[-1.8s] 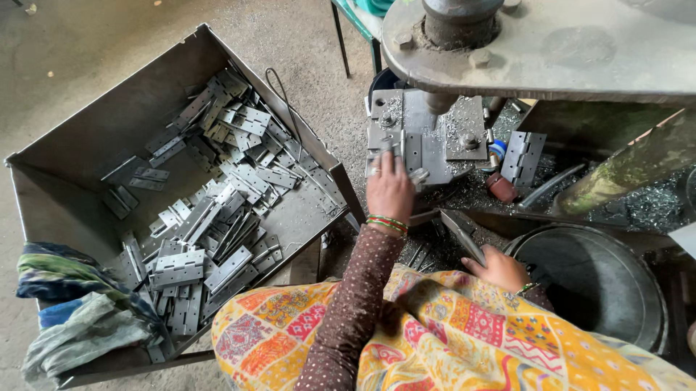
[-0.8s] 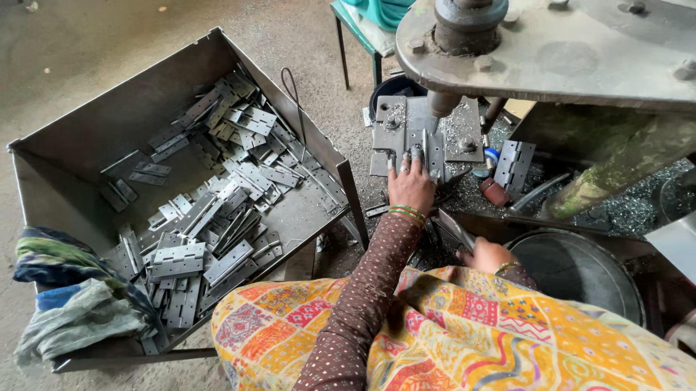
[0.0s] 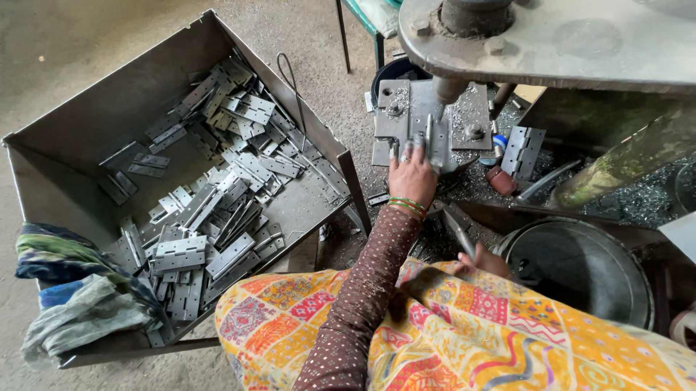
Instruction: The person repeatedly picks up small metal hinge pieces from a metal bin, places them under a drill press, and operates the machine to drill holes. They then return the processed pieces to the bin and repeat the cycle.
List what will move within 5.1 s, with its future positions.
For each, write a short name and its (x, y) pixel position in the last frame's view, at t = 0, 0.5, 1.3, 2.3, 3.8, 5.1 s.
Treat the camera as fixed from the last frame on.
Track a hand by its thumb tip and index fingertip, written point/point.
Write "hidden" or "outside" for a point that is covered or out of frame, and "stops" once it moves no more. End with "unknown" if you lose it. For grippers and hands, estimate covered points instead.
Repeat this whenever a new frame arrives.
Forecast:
steel hinge: (428, 137) (430, 138) (431, 114) (432, 112) (428, 96) (428, 96)
steel hinge: hidden hidden hidden hidden (198, 205) (405, 151)
drill press lever handle: (459, 232) (465, 227) (463, 234) (465, 228) (495, 234) (465, 231)
left hand: (433, 172)/(422, 156) (427, 176)/(425, 174) (425, 151)/(426, 145) (425, 156)/(428, 155) (213, 207)/(207, 198) (399, 183)/(388, 150)
right hand: (458, 256)/(476, 259) (465, 255)/(484, 253) (462, 256)/(481, 257) (466, 256)/(485, 252) (478, 251)/(490, 259) (464, 256)/(486, 251)

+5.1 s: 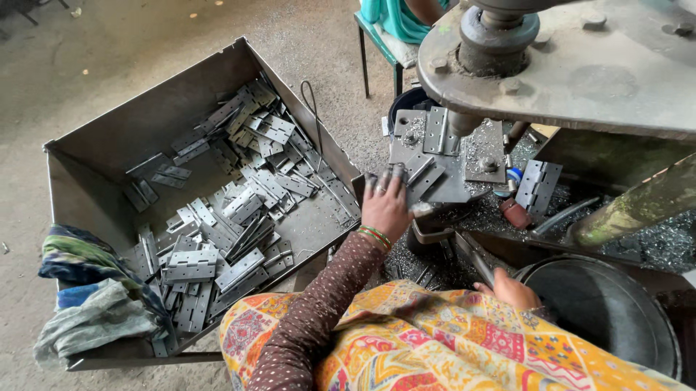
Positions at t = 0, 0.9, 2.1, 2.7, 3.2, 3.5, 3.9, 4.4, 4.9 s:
steel hinge: (419, 177) (446, 170) (449, 150) (447, 153) (447, 137) (449, 143) (444, 129) (445, 173) (439, 170)
left hand: (411, 208)/(402, 175) (451, 199)/(439, 179) (443, 185)/(440, 180) (440, 185)/(438, 181) (440, 177)/(440, 175) (441, 184)/(443, 182) (435, 158)/(436, 161) (439, 210)/(439, 203) (453, 183)/(449, 177)
right hand: (475, 286)/(498, 282) (476, 283)/(492, 282) (478, 287)/(490, 291) (471, 292)/(484, 291) (472, 285)/(492, 284) (471, 289)/(490, 285) (467, 288)/(486, 288) (471, 280)/(494, 282) (471, 283)/(490, 285)

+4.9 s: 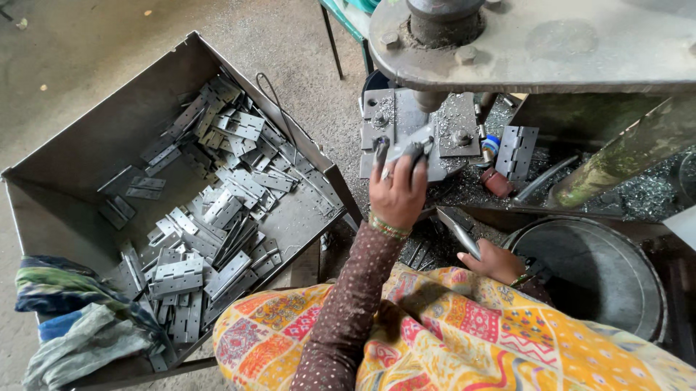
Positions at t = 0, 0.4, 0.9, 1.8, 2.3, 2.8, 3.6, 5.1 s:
steel hinge: (408, 150) (388, 151) (418, 147) (418, 136) (417, 119) (418, 114) (415, 106) (415, 106)
drill press lever handle: (458, 234) (457, 230) (462, 230) (462, 240) (463, 231) (464, 227) (484, 230) (468, 235)
left hand: (425, 161)/(420, 156) (402, 172)/(374, 151) (432, 170)/(413, 157) (414, 162)/(410, 151) (417, 160)/(414, 156) (414, 157)/(414, 155) (284, 207)/(279, 200) (328, 168)/(317, 152)
right hand: (461, 256)/(481, 254) (460, 255)/(482, 250) (466, 254)/(486, 249) (462, 261)/(476, 261) (467, 257)/(485, 253) (470, 255)/(489, 248) (477, 253)/(494, 259) (470, 258)/(489, 257)

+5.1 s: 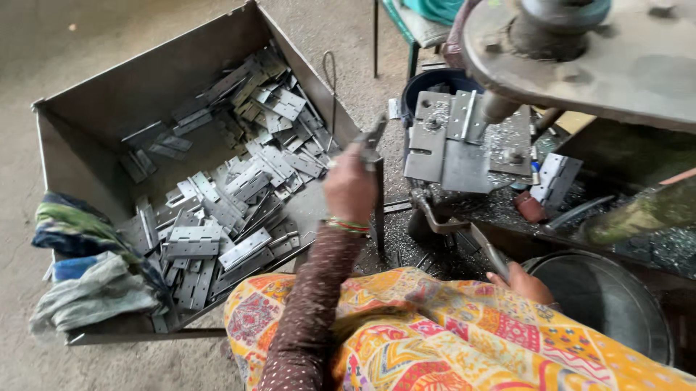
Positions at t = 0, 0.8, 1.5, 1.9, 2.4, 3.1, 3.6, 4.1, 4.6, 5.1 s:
steel hinge: (371, 141) (467, 155) (466, 153) (465, 157) (461, 138) (471, 123) (466, 107) (465, 154) (463, 155) (441, 160)
left hand: (371, 157)/(364, 139) (466, 186)/(455, 166) (460, 184)/(455, 166) (462, 187)/(450, 174) (457, 174)/(452, 165) (458, 164)/(458, 156) (455, 141)/(455, 143) (458, 191)/(462, 185) (470, 168)/(465, 165) (454, 188)/(432, 160)
right hand: (489, 275)/(508, 278) (483, 272)/(505, 268) (486, 266)/(505, 266) (475, 280)/(492, 279) (478, 278)/(493, 281) (473, 281)/(492, 280) (477, 275)/(497, 276) (481, 271)/(503, 273) (479, 271)/(496, 273) (478, 271)/(501, 271)

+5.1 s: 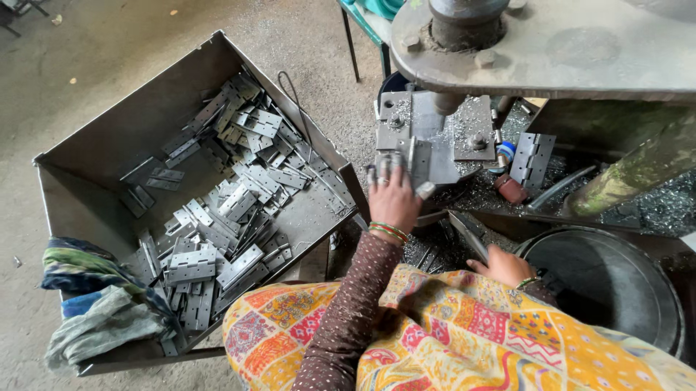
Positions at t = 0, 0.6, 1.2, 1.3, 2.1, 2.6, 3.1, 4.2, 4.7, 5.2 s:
steel hinge: (411, 161) (436, 141) (433, 148) (432, 143) (429, 140) (430, 122) (434, 128) (428, 108) stops
steel hinge: hidden hidden hidden hidden hidden hidden hidden hidden (258, 219) (285, 200)
drill press lever handle: (469, 238) (472, 236) (469, 243) (470, 240) (471, 244) (474, 243) (470, 247) (496, 233) (505, 236) (480, 240)
left hand: (427, 186)/(403, 162) (440, 172)/(430, 160) (436, 178)/(426, 167) (432, 179)/(424, 168) (428, 181)/(426, 177) (431, 165)/(429, 163) (431, 171)/(430, 170) (318, 200)/(317, 188) (256, 229)/(252, 222) (284, 201)/(286, 186)
right hand: (470, 263)/(494, 260) (474, 261)/(493, 263) (467, 272)/(486, 272) (467, 271)/(487, 270) (472, 265)/(492, 264) (474, 265)/(490, 260) (469, 274)/(489, 275) (490, 257)/(504, 265) (499, 259)/(517, 271) (483, 264)/(504, 269)

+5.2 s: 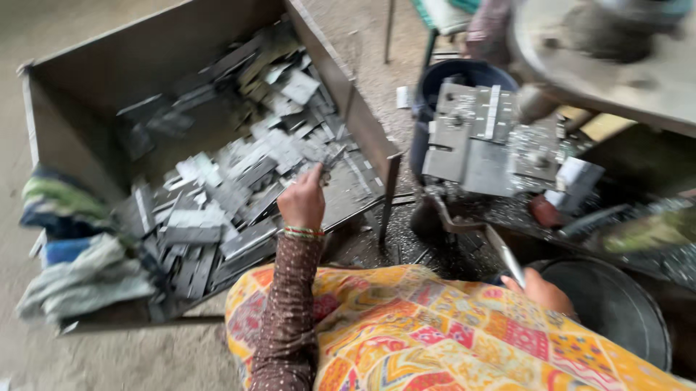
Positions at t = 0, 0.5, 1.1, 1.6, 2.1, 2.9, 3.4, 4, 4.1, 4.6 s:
steel hinge: (315, 177) (487, 167) (491, 158) (493, 154) (493, 126) (496, 128) (496, 97) (505, 188) (509, 196) (463, 150)
drill press lever handle: (505, 256) (501, 256) (494, 244) (489, 251) (490, 244) (491, 255) (487, 241) (494, 245) stops
left hand: (314, 179)/(319, 162) (485, 202)/(481, 165) (497, 187)/(479, 170) (489, 190)/(480, 170) (481, 174)/(473, 169) (481, 168)/(477, 165) (477, 145)/(476, 147) (487, 213)/(489, 202) (490, 206)/(490, 199) (467, 177)/(455, 151)
right hand: (504, 282)/(523, 290) (495, 283)/(521, 286) (495, 271)/(514, 266) (485, 271)/(502, 270) (485, 275)/(498, 273) (486, 276)/(505, 276) (483, 271)/(498, 269) (490, 273)/(512, 268) stops

